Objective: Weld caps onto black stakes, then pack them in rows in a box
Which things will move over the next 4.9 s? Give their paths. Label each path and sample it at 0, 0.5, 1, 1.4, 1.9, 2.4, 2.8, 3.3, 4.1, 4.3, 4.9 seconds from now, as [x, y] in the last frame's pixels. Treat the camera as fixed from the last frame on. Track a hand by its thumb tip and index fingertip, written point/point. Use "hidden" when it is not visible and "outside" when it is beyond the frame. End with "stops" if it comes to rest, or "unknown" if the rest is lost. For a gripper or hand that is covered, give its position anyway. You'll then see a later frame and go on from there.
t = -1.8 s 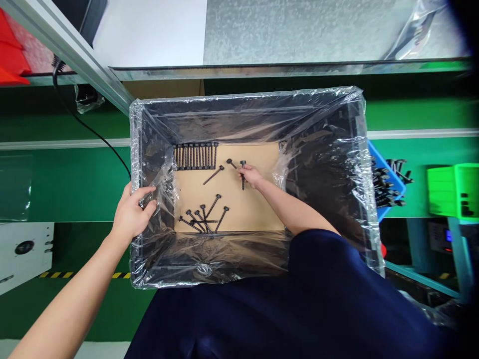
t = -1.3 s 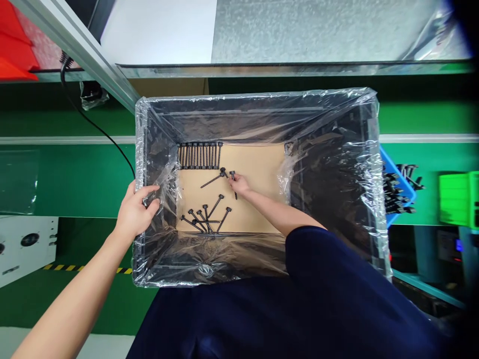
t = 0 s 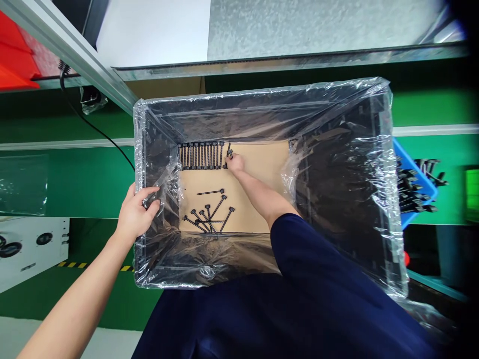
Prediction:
black capped stake: [211, 192] [211, 192] [211, 192] [211, 192] [210, 192] [234, 155] [230, 156] stops
black capped stake: [226, 219] [226, 219] [226, 219] [226, 219] [226, 219] [226, 219] [226, 219] [226, 220] [236, 155] stops
right hand: [226, 158]/[227, 161] [220, 157]/[223, 161] [229, 152]/[227, 152] [230, 150]/[228, 151] [214, 190]/[213, 192] [233, 159]/[232, 159] [232, 156]/[230, 159] [231, 211]/[240, 215] [235, 151]/[237, 155] [232, 150]/[233, 154] [223, 203]/[223, 205]

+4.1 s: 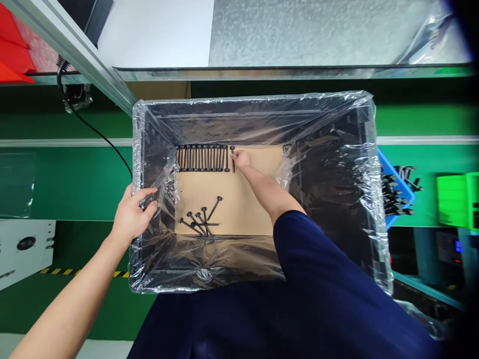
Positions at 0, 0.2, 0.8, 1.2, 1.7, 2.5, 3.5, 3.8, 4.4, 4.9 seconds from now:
black capped stake: [214, 208] [214, 208] [212, 213] [238, 184] [236, 157] [232, 160] [233, 160] [233, 160] [233, 160] hidden
black capped stake: [206, 224] [206, 224] [206, 224] [206, 224] [206, 224] [206, 224] [228, 195] [231, 182] [237, 159] [236, 159]
black capped stake: [206, 220] [206, 220] [206, 220] [206, 220] [206, 220] [206, 220] [206, 220] [206, 220] [206, 220] [216, 224]
right hand: [232, 155]/[233, 159] [229, 153]/[229, 157] [219, 206]/[219, 208] [244, 186]/[242, 186] [234, 162]/[234, 161] [227, 171]/[225, 171] [229, 197]/[225, 198] unknown

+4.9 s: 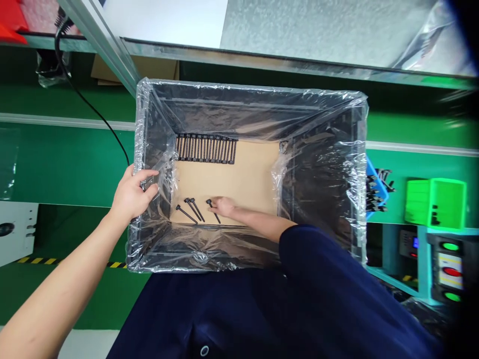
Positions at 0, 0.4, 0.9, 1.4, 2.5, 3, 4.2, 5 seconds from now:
black capped stake: [214, 210] [236, 181] [244, 150] [241, 151] [239, 151] [239, 151] hidden hidden
black capped stake: [198, 209] [198, 209] [198, 209] [198, 209] [198, 213] [249, 156] [241, 152] [241, 152]
black capped stake: [193, 209] [193, 209] [193, 209] [193, 209] [193, 209] [193, 209] hidden [252, 173]
black capped stake: [186, 214] [186, 214] [186, 214] [186, 214] [186, 214] [186, 214] hidden [256, 172]
right hand: [211, 207]/[214, 205] [227, 189]/[225, 188] [242, 159]/[238, 159] [241, 157]/[236, 153] [198, 214]/[199, 215] [247, 156]/[247, 158] unknown

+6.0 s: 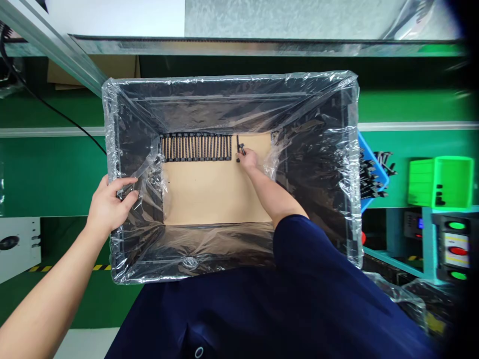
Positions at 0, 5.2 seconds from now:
left hand: [136, 191]/[136, 180] [218, 232]/[217, 198]

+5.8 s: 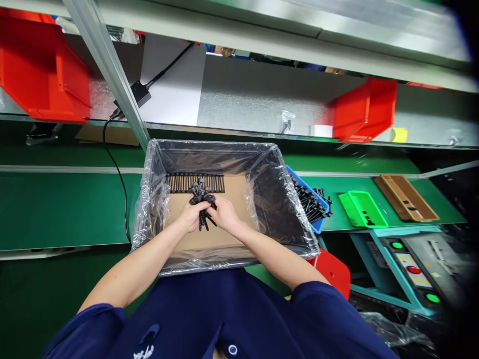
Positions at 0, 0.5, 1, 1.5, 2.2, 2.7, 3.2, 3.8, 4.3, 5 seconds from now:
bunch of black capped stakes: [202, 203] [196, 197] [178, 189] [179, 184] [182, 185] [188, 189] [187, 190] [186, 188] [190, 189] [191, 190]
black capped stake: hidden [210, 196] [227, 191] [232, 183] [226, 183] [226, 182] [226, 182] [226, 182] hidden hidden
black capped stake: hidden hidden [224, 191] [230, 186] [228, 184] stops
black capped stake: hidden hidden hidden hidden hidden hidden hidden [210, 183] [236, 183] [231, 183]
left hand: [211, 203]/[206, 195] [210, 195]/[200, 192] [188, 181]/[179, 181] [189, 180]/[180, 180] [193, 181]/[182, 181] [199, 191]/[189, 187] [199, 189]/[188, 189] [198, 188]/[191, 188] stops
right hand: [206, 205]/[202, 202] [206, 201]/[205, 205] [229, 194]/[224, 192] [231, 191]/[229, 189] [228, 185]/[226, 185] [229, 182]/[229, 180] [229, 178]/[228, 179] [206, 179]/[208, 183] [236, 188]/[232, 188] [233, 185]/[231, 186]

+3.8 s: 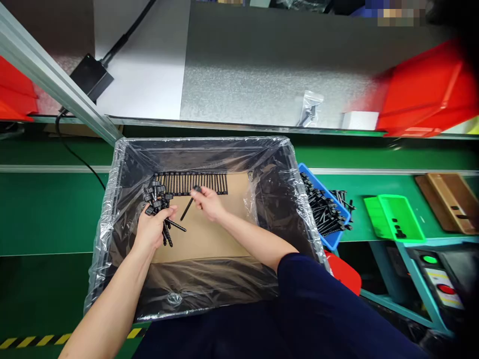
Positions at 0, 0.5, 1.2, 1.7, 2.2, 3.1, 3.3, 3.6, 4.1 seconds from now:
bunch of black capped stakes: [160, 207] [163, 212] [166, 211] [168, 212] stops
black capped stake: [190, 202] [235, 185] [228, 185] [228, 183] [228, 183] hidden hidden hidden hidden
black capped stake: hidden hidden [175, 212] [183, 213] [206, 198] [231, 182] stops
black capped stake: hidden hidden hidden hidden hidden [186, 204] [186, 205] [219, 188] [241, 187]
left hand: [176, 208]/[170, 206] [177, 213]/[171, 212] [178, 208]/[174, 205] [183, 211]/[175, 209] [184, 212]/[177, 212] [187, 214]/[179, 212] [187, 214]/[178, 211] [184, 212]/[177, 210] [183, 216]/[179, 213]
right hand: [190, 193]/[194, 195] [235, 190]/[230, 190] [231, 187]/[229, 187] [178, 220]/[177, 221] unknown

